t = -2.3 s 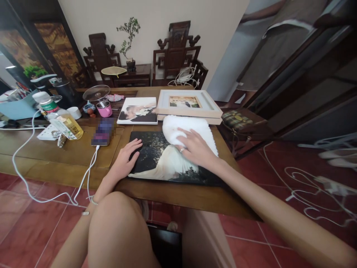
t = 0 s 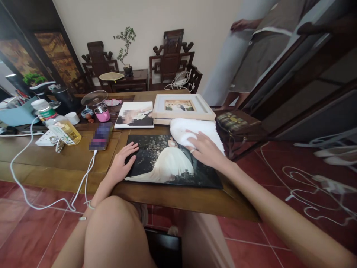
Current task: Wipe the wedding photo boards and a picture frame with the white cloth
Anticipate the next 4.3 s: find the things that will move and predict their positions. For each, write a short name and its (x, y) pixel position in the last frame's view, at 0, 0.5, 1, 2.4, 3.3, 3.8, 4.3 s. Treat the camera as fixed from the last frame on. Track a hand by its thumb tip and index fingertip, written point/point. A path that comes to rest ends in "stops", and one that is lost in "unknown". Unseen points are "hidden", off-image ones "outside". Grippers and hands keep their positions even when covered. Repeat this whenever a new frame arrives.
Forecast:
white cloth: (196, 136) (181, 164) (207, 175) (155, 161) (314, 176) (314, 143) (217, 158)
large wedding photo board with white back and stand: (169, 159) (170, 160) (170, 159) (170, 164) (222, 147) (166, 159) hidden
left hand: (137, 155)/(142, 149) (137, 155)/(142, 149) (138, 155)/(143, 149) (100, 125)/(115, 123) (150, 148)/(153, 151) (130, 139)/(133, 141) unknown
right hand: (189, 147)/(183, 148) (185, 188)/(176, 191) (205, 203)/(200, 209) (129, 204)/(133, 181) (287, 144)/(300, 138) (289, 173)/(301, 166) (223, 183)/(199, 175)

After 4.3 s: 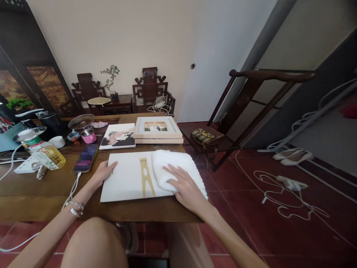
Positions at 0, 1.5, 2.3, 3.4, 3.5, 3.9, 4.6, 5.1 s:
white cloth: (177, 171) (163, 156) (164, 155) (163, 158) (165, 167) (169, 181) (171, 196) (155, 158)
right hand: (183, 191)/(166, 187) (163, 170)/(155, 169) (164, 170)/(155, 168) (157, 171)/(154, 172) (161, 184)/(157, 185) (170, 202)/(163, 205) (170, 219)/(162, 222) (147, 169)/(142, 169)

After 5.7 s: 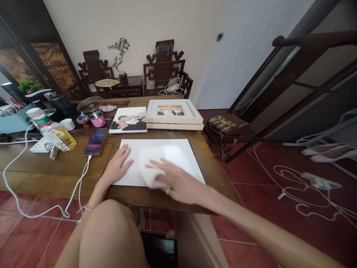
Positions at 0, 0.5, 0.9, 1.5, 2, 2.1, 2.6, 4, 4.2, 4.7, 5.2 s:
white cloth: (163, 165) (162, 162) (158, 158) (155, 182) (149, 149) (149, 163) (157, 146) (164, 141) (184, 147) (184, 151) (188, 162)
left hand: (133, 160)/(132, 148) (132, 159)/(132, 148) (129, 158)/(131, 148) (127, 158)/(131, 148) (127, 157)/(130, 147) (126, 157)/(130, 147) (125, 156)/(127, 146) (127, 158)/(132, 151) stops
right hand: (164, 186)/(153, 185) (152, 185)/(145, 181) (156, 179)/(148, 176) (148, 210)/(139, 204) (137, 164)/(133, 161) (137, 183)/(132, 179) (144, 158)/(140, 156) (153, 143)/(151, 144) (176, 157)/(174, 158) (179, 167)/(177, 169) (183, 176)/(182, 181)

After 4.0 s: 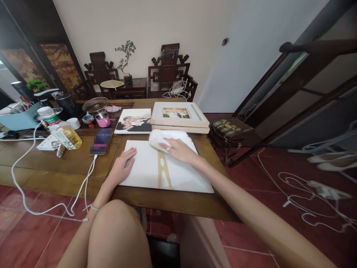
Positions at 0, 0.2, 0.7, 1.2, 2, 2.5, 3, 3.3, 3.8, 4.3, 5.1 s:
white cloth: (172, 142) (193, 149) (192, 153) (196, 164) (191, 151) (197, 162) (201, 176) (202, 175) (192, 158) (195, 158) (181, 165)
right hand: (161, 144)/(158, 145) (185, 159)/(181, 160) (187, 169)/(185, 171) (192, 179)/(190, 183) (182, 163)/(179, 166) (193, 179)/(186, 179) (204, 200)/(186, 199) (213, 200)/(192, 200) (191, 178)/(176, 174) (198, 179)/(183, 176) (179, 187)/(169, 185)

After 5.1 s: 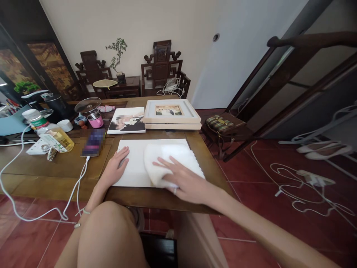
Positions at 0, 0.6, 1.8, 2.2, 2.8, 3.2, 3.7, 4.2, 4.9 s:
white cloth: (172, 164) (167, 174) (159, 160) (154, 153) (153, 151) (151, 162) (153, 150) (151, 181) (140, 165)
left hand: (129, 159)/(132, 150) (129, 159)/(132, 151) (128, 159)/(132, 151) (128, 159)/(131, 151) (128, 159)/(131, 151) (126, 160)/(131, 151) (127, 159)/(131, 151) (125, 160)/(131, 151) (117, 153)/(120, 142)
right hand: (170, 185)/(160, 184) (148, 201)/(150, 197) (155, 186)/(145, 181) (142, 171)/(137, 166) (144, 166)/(139, 162) (137, 182)/(133, 176) (146, 167)/(138, 163) (142, 208)/(134, 202) (132, 189)/(124, 185)

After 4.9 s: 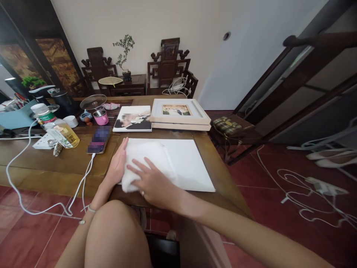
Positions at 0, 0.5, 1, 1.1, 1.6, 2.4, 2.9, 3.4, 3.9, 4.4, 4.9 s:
white cloth: (148, 165) (161, 147) (156, 140) (170, 141) (200, 178) (204, 182) (190, 139) (205, 189) (189, 138) (200, 177) (185, 154)
left hand: (125, 150)/(128, 139) (136, 158)/(139, 151) stops
right hand: (140, 188)/(132, 184) (150, 158)/(145, 157) (146, 145)/(143, 146) (160, 145)/(156, 146) (195, 201)/(192, 205) (203, 204)/(199, 211) (184, 151)/(179, 153) (210, 217)/(206, 225) (180, 149)/(175, 151) (201, 201)/(198, 206) (175, 169)/(167, 169)

